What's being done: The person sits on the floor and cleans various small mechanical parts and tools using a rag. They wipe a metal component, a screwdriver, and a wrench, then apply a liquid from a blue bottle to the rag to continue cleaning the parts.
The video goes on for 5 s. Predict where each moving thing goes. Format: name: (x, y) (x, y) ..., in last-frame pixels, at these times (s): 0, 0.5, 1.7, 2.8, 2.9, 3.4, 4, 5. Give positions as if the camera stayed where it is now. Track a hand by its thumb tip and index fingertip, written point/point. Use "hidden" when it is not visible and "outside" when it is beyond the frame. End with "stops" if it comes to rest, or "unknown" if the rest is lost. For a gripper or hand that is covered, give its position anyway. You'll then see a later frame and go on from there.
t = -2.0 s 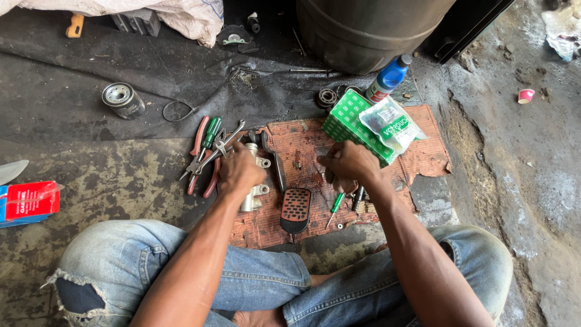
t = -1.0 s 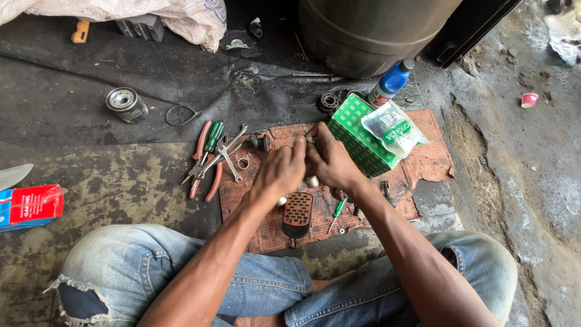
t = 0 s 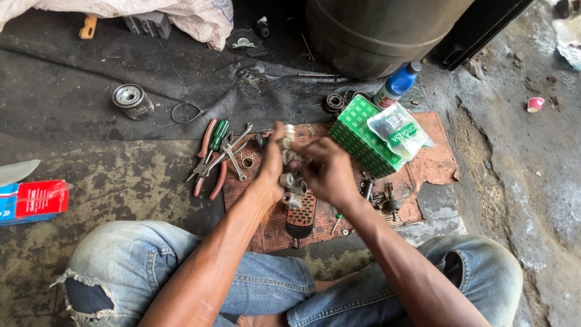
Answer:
silver metal brake master cylinder: (290, 167) (283, 165) (274, 155) (280, 158) (279, 159) (288, 159) (280, 157) (299, 168)
dirty brownish rag: (300, 163) (298, 172) (318, 168) (302, 156) (329, 126) (307, 170) (335, 126) (306, 146)
left hand: (277, 125)/(302, 150) (267, 122)/(285, 135) (255, 111)/(278, 127) (283, 112)/(295, 137) (280, 113)/(291, 139) (294, 125)/(288, 152) (273, 112)/(299, 130) (298, 129)/(313, 138)
right hand: (296, 163)/(298, 145) (292, 170)/(297, 175) (315, 181)/(306, 181) (319, 162)/(301, 166) (338, 138)/(320, 139) (307, 160)/(299, 154) (342, 131)/(336, 122) (309, 152)/(310, 136)

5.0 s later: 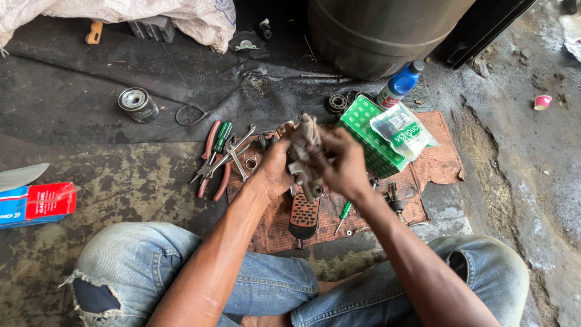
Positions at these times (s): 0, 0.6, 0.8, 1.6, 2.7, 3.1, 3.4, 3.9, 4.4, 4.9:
silver metal brake master cylinder: (301, 167) (316, 172) (316, 166) (302, 166) (326, 164) (303, 150) (307, 166) (295, 146) (271, 154) (279, 159)
dirty brownish rag: (309, 145) (327, 124) (334, 126) (318, 161) (345, 144) (343, 144) (324, 174) (336, 190) (311, 178) (319, 149)
left hand: (300, 129)/(316, 137) (306, 129)/(327, 134) (308, 120)/(328, 134) (303, 126)/(321, 152) (323, 168)/(322, 158) (307, 156)/(310, 143) (300, 176)/(294, 171) (293, 151)/(297, 134) (276, 124)/(274, 115) (286, 134)/(286, 123)
right hand: (312, 152)/(313, 136) (332, 140)/(337, 135) (343, 126)/(344, 117) (311, 154)/(318, 156) (346, 141)/(347, 119) (345, 146)/(333, 131) (322, 172)/(319, 158) (344, 157)/(341, 157) (310, 174)/(302, 163) (326, 160)/(312, 153)

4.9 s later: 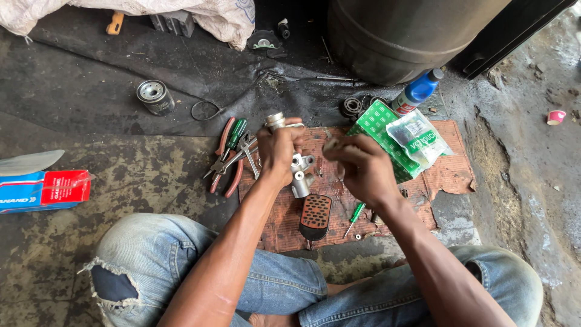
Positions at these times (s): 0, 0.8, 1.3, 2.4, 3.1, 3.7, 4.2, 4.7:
silver metal brake master cylinder: (291, 158) (306, 158) (336, 167) (303, 148) (311, 150) (291, 141) (308, 144) (268, 163)
dirty brownish rag: (334, 150) (340, 162) (323, 182) (340, 190) (308, 211) (317, 185) (316, 190) (378, 159)
left hand: (300, 134)/(300, 123) (272, 113)/(299, 122) (315, 126)/(321, 147) (268, 104)/(296, 125) (289, 107)/(306, 129) (264, 93)/(283, 115) (282, 110)/(289, 119) (271, 114)/(272, 134)
right hand: (340, 161)/(327, 154) (356, 138)/(342, 139) (339, 153)/(333, 146) (347, 159)/(333, 151) (319, 189)/(307, 175) (330, 183)/(317, 150) (310, 174)/(316, 173) (387, 121)/(374, 138)

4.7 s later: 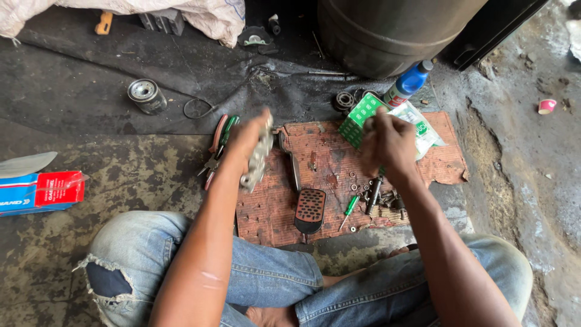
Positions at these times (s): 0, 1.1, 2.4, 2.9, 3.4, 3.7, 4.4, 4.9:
silver metal brake master cylinder: (259, 154) (287, 168) stops
dirty brownish rag: (370, 150) (320, 147) hidden hidden hidden hidden hidden hidden
blue plastic bottle: (409, 84) (409, 84) (334, 139) (324, 148) (305, 127) stops
dark bottle cap: (426, 65) (426, 65) (339, 129) (342, 124) (339, 134) (335, 140) stops
left hand: (264, 111)/(265, 131) (311, 140)/(316, 143) (342, 156)/(328, 122) (326, 170)/(318, 154) (297, 145)/(299, 123) (284, 143)/(295, 119) (286, 131)/(299, 121) (288, 129)/(299, 121)
right hand: (377, 113)/(365, 130) (332, 146)/(338, 141) (345, 116)/(355, 113) (369, 144)/(341, 133) (338, 146)/(333, 125) (335, 155)/(333, 133) (327, 155)/(330, 139) (326, 155)/(329, 141)

